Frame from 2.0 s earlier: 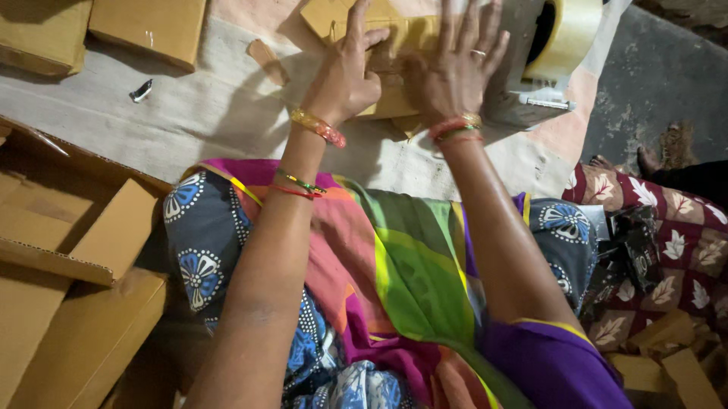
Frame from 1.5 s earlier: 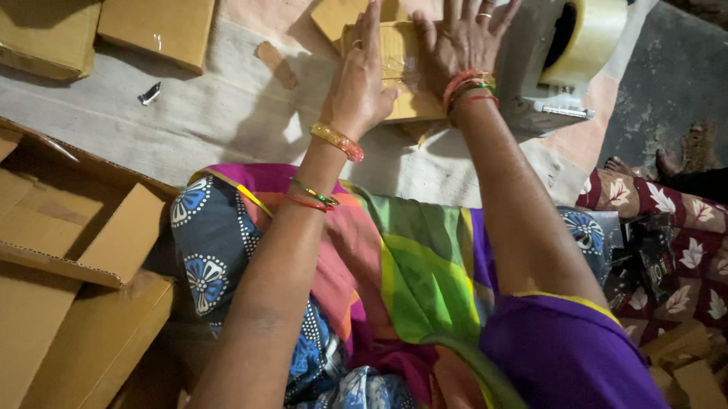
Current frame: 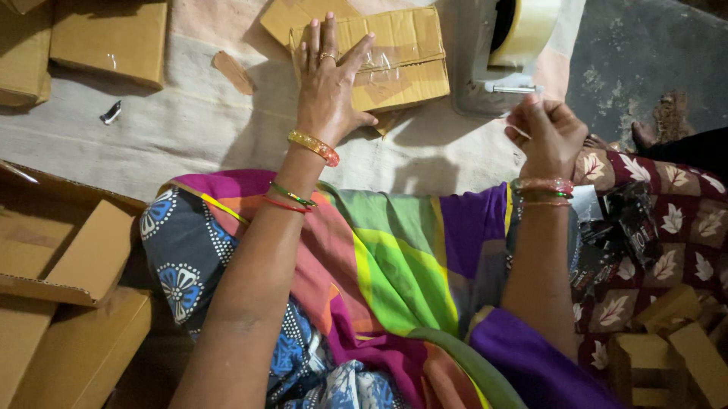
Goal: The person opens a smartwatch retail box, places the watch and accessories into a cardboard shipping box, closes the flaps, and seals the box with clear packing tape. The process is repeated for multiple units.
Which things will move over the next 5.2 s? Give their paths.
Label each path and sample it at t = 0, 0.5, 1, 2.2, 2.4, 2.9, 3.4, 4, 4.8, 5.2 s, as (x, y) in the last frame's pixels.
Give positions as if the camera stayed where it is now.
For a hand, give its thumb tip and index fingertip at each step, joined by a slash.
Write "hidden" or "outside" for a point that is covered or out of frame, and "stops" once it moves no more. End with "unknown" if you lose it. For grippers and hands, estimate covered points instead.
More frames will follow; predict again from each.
strip of clear tape: (519, 119) (475, 92) (430, 64) (416, 58) (415, 55) (427, 62) (427, 62) (427, 62) (427, 62) hidden
strip of clear tape: hidden hidden hidden hidden hidden hidden (519, 93) (435, 88) (327, 83) (328, 85)
left hand: (373, 124)/(370, 32) (374, 124)/(369, 32) (365, 112)/(372, 33) (376, 119)/(344, 24) (374, 120)/(344, 24) (373, 124)/(343, 31) (378, 119)/(345, 34) (345, 130)/(310, 22) (311, 96)/(291, 13) (298, 86)/(281, 17)
right hand: (528, 98)/(528, 105) (553, 108)/(555, 107) (439, 60)/(442, 58) outside outside (521, 76)/(539, 74) (555, 91)/(546, 90) (534, 129)/(535, 131) (332, 80)/(333, 72) (331, 68)/outside

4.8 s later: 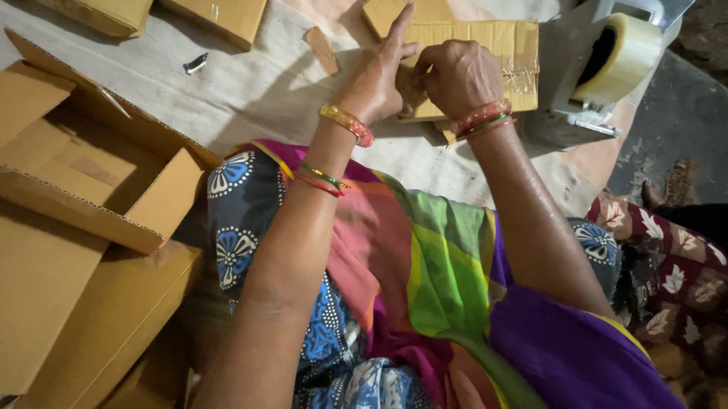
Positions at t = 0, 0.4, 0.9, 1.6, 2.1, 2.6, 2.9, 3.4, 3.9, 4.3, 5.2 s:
small brown cardboard box with centre seam: (469, 70) (459, 73) (489, 72) (432, 64) (427, 59) (440, 70) (457, 77) (461, 84) (499, 28) (456, 53) (438, 75)
left hand: (391, 87)/(407, 1) (381, 74)/(390, 3) (424, 67)/(375, 20) (392, 47)/(365, 56) (380, 33)/(353, 14) (367, 25)/(353, 19) (408, 41)/(383, 55) (437, 63)/(395, 76) (431, 19)/outside (402, 28)/(381, 1) (399, 26)/(382, 65)
right hand: (420, 75)/(422, 68) (420, 63)/outside (425, 16)/outside (482, 36)/(519, 5) (490, 42)/(521, 13) (385, 32)/outside (398, 46)/outside (500, 64)/(537, 36) (563, 54)/(582, 26) (549, 80)/(543, 64) (475, 69)/(525, 28)

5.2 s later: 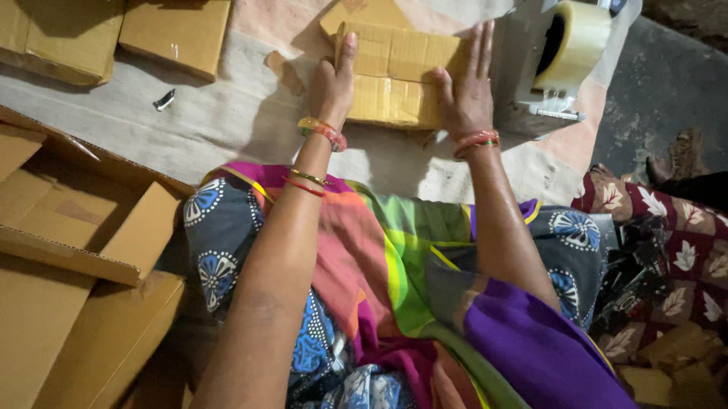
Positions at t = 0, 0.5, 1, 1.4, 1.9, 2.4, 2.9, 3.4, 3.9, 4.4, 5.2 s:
small brown cardboard box with centre seam: (398, 77) (401, 71) (412, 92) (418, 164) (419, 175) (424, 179) (422, 181) (416, 193) (446, 183) (443, 180) (417, 154)
left hand: (351, 35)/(347, 74) (348, 31)/(336, 39) (369, 49)/(356, 61) (365, 128)/(359, 127) (378, 149)/(369, 136) (378, 149)/(370, 135) (375, 152)/(366, 136) (342, 160)/(354, 143) (391, 181)/(391, 147) (401, 167)/(391, 148) (341, 121)/(395, 101)
right hand: (431, 67)/(474, 20) (444, 69)/(486, 26) (458, 99)/(500, 53) (467, 190)/(492, 143) (473, 182)/(489, 161) (432, 205)/(442, 170) (457, 218)/(483, 172) (508, 174)/(488, 168) (502, 177)/(499, 148) (483, 195)/(497, 158) (449, 211)/(480, 182)

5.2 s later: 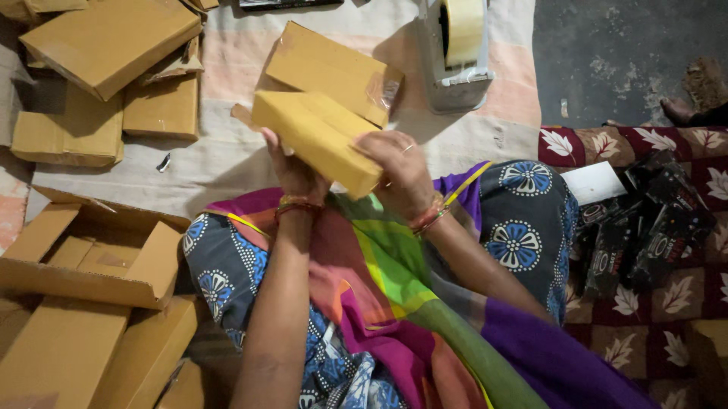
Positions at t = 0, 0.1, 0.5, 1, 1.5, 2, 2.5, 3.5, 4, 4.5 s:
small brown cardboard box with centre seam: (318, 139) (314, 141) (323, 132) (329, 131) (334, 130) (673, 109) hidden hidden hidden hidden
black Ultra smartwatch retail box: outside outside outside outside outside outside outside hidden hidden (348, 109)
left hand: (259, 134)/(309, 113) (261, 134)/(295, 111) (291, 129)/(301, 117) (305, 127)/(315, 121) (306, 127)/(320, 117) (288, 141)/(295, 139) (302, 148)/(307, 144) (297, 124)/(301, 122) (303, 130)/(307, 128) (324, 124)/(326, 128)
right hand: (353, 171)/(353, 138) (342, 187)/(328, 162) (360, 153)/(376, 117) (359, 154)/(366, 129) (360, 164)/(373, 126) (660, 173)/(654, 147) (692, 230)/(690, 225) (354, 14)/(361, 10) unknown

